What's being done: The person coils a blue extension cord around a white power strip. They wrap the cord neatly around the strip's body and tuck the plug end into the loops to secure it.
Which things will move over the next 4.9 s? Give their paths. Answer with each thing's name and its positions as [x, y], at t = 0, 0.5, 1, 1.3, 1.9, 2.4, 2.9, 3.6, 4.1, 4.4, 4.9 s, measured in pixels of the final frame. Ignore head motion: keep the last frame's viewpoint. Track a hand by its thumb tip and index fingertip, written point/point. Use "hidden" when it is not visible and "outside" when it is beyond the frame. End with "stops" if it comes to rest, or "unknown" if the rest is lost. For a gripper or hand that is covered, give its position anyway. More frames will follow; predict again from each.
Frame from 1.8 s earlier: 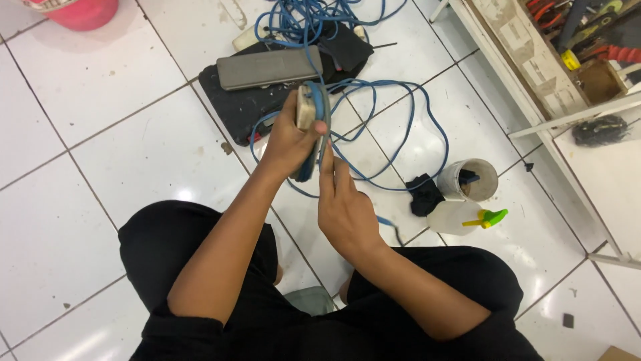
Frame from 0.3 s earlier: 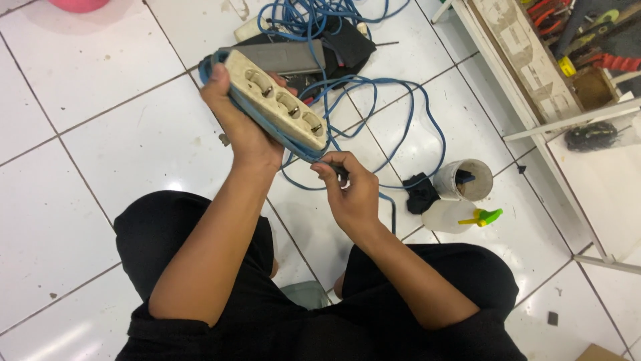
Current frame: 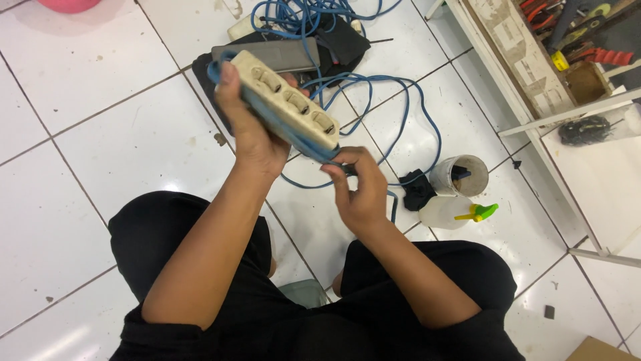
white power strip: [283, 100] [274, 91] [326, 164] [335, 180] [269, 96] [224, 85] [297, 128] [324, 172] [324, 157] [326, 165] [332, 139]
blue extension cord: [282, 126] [278, 131] [324, 142] [346, 170] [279, 130] [253, 164] [314, 196] [327, 122] [347, 165] [348, 176] [358, 142]
left hand: [229, 72]/[274, 72] [276, 81]/[278, 61] [327, 182]/[355, 152] [342, 199]/[369, 170] [268, 95]/[258, 70] [196, 74]/[239, 26] [283, 108]/[340, 88] [331, 184]/[359, 150] [315, 198]/[328, 151] [307, 192]/[333, 150] [331, 168]/[337, 117]
right hand: [330, 164]/[333, 161] [317, 174]/[324, 197] [351, 170]/[374, 170] [371, 149]/[379, 149] [320, 173]/[314, 176] [339, 188]/[324, 197] [367, 154]/[359, 158] [352, 173]/[360, 175] [378, 163]/[392, 174] [389, 158]/[384, 167] [384, 117]/[389, 122]

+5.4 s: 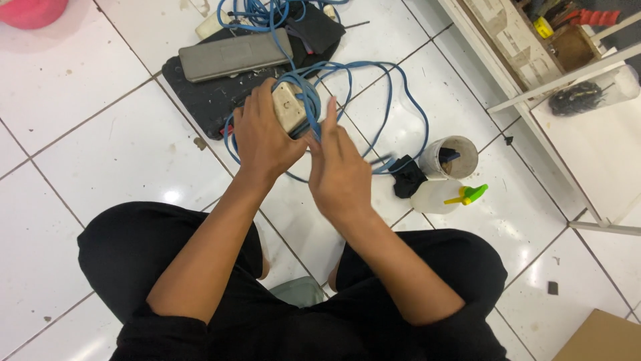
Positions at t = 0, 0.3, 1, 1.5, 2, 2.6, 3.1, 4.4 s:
white power strip: [288, 108] [287, 106] [291, 104] [294, 109] [288, 108] [235, 101] [237, 86] [246, 101]
blue extension cord: [311, 105] [314, 104] [314, 99] [314, 98] [307, 105] [243, 118] [253, 111] [233, 130]
left hand: [303, 125]/[275, 81] [302, 119]/[271, 72] [334, 127]/[276, 77] [327, 121]/[282, 85] [304, 95]/[287, 83] [200, 59]/[237, 75] [227, 70]/[205, 43] [168, 61]/[242, 60]
right hand: [316, 135]/[320, 108] [329, 139]/[326, 133] [335, 126]/[329, 103] [310, 158]/[332, 113] [285, 189]/[291, 149] [273, 184]/[279, 147] [284, 173]/[278, 188] [282, 186]/[294, 183]

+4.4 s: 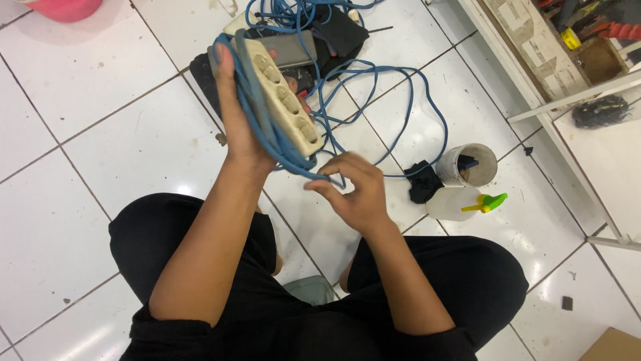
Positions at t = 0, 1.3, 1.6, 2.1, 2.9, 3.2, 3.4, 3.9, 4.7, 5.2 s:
white power strip: [280, 98] [320, 167] [323, 172] [306, 159] [313, 165] [306, 158] [324, 179] [319, 153] [251, 93] [289, 105]
blue extension cord: [265, 125] [318, 149] [314, 149] [326, 164] [295, 137] [278, 114] [306, 135] [338, 155] [286, 80] [319, 103]
left hand: [214, 57]/[278, 58] [347, 170]/[328, 150] [339, 186]/[339, 159] [305, 202]/[300, 154] [322, 190]/[344, 147] [302, 172]/[342, 126] [324, 189]/[355, 155] [320, 194]/[317, 143] [302, 78]/[238, 39] [310, 118]/[274, 65]
right hand: [308, 182]/[319, 180] [350, 161]/[366, 148] [349, 150]/[362, 141] [356, 148]/[366, 140] [388, 106]/[388, 102] [410, 99]/[410, 95] [386, 104]/[390, 103] [366, 132]/[373, 134] [344, 120]/[334, 132] [366, 121]/[371, 127]

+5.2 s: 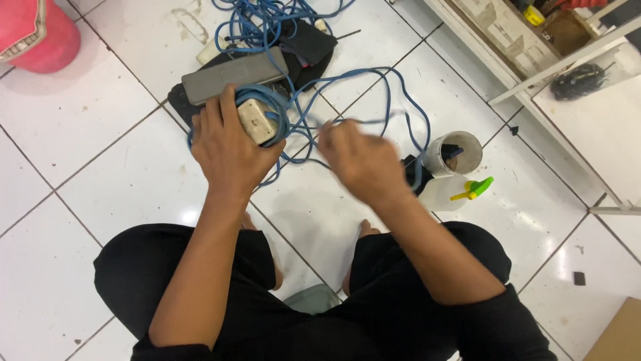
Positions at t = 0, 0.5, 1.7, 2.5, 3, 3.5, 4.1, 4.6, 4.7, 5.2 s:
white power strip: [253, 120] [254, 115] [287, 147] [297, 159] [296, 148] [299, 160] [304, 160] [308, 153] [321, 167] [283, 147]
blue extension cord: [280, 115] [275, 111] [296, 127] [299, 137] [290, 138] [300, 135] [299, 141] [320, 141] [333, 161] [324, 191]
left hand: [278, 130]/[232, 84] [290, 132]/[243, 97] [292, 122]/[274, 100] [305, 151]/[299, 117] [318, 180]/[309, 114] [304, 149]/[293, 114] [318, 167]/[300, 117] [331, 182]/[316, 115] [338, 196]/[330, 123] [269, 145]/[280, 113]
right hand: [326, 127]/[331, 133] [292, 149]/[296, 152] [317, 151]/[313, 124] [311, 166]/[313, 135] [311, 171]/[307, 135] [298, 179]/[316, 130] [302, 189]/[317, 134] [374, 145]/[350, 154] [405, 114]/[382, 144] [488, 73]/[462, 74]

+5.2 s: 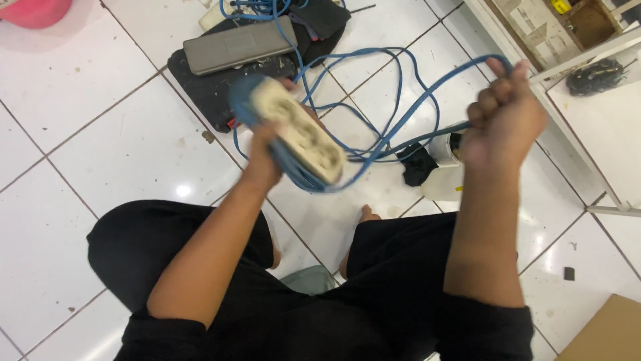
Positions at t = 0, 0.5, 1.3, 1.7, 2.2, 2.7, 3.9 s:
white power strip: [296, 132] [186, 95] [257, 95] [258, 105] [296, 160] [324, 162] [311, 141]
blue extension cord: [335, 180] [216, 139] [265, 126] [261, 137] [276, 136] [338, 167] [305, 137]
left hand: [283, 130]/[294, 96] [145, 94]/[152, 52] [252, 71]/[229, 55] [235, 92]/[245, 68] [297, 176]/[325, 135] [333, 198]/[339, 138] [310, 108]/[297, 108]
right hand: [517, 64]/[489, 64] [394, 104]/[398, 108] [298, 153]/[306, 159] [300, 168]/[311, 164] [351, 150]/[363, 139] [362, 106]/[379, 123] [309, 156]/[298, 174]

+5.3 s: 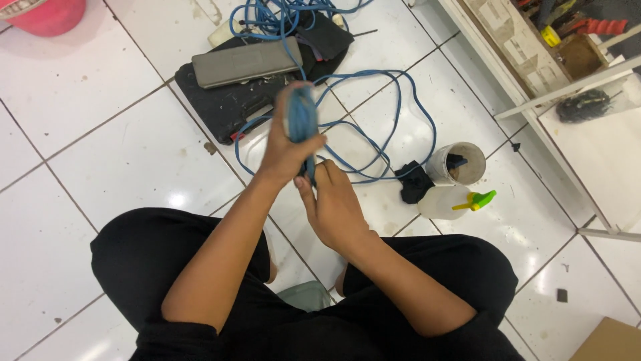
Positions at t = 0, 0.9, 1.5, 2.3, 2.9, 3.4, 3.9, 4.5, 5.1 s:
white power strip: [301, 128] [239, 100] [298, 169] [322, 154] [306, 137] [276, 141] [286, 143] [290, 128] [260, 112]
blue extension cord: [303, 120] [244, 133] [279, 142] [344, 158] [322, 139] [287, 137] [295, 143] [292, 115] [254, 132]
left hand: [331, 131]/[307, 81] [217, 92]/[219, 64] [299, 168]/[328, 132] [337, 186]/[323, 134] [323, 158]/[294, 121] [301, 101]/[272, 109] [294, 92]/[265, 110] [307, 120]/[291, 100] [235, 93]/[252, 88]
right hand: [296, 180]/[307, 187] [319, 167]/[329, 183] [328, 181]/[341, 160] [361, 144]/[356, 137] [369, 132]/[378, 125] [315, 176]/[317, 172] [293, 187]/[318, 157] [309, 177]/[327, 146] [301, 183]/[305, 143]

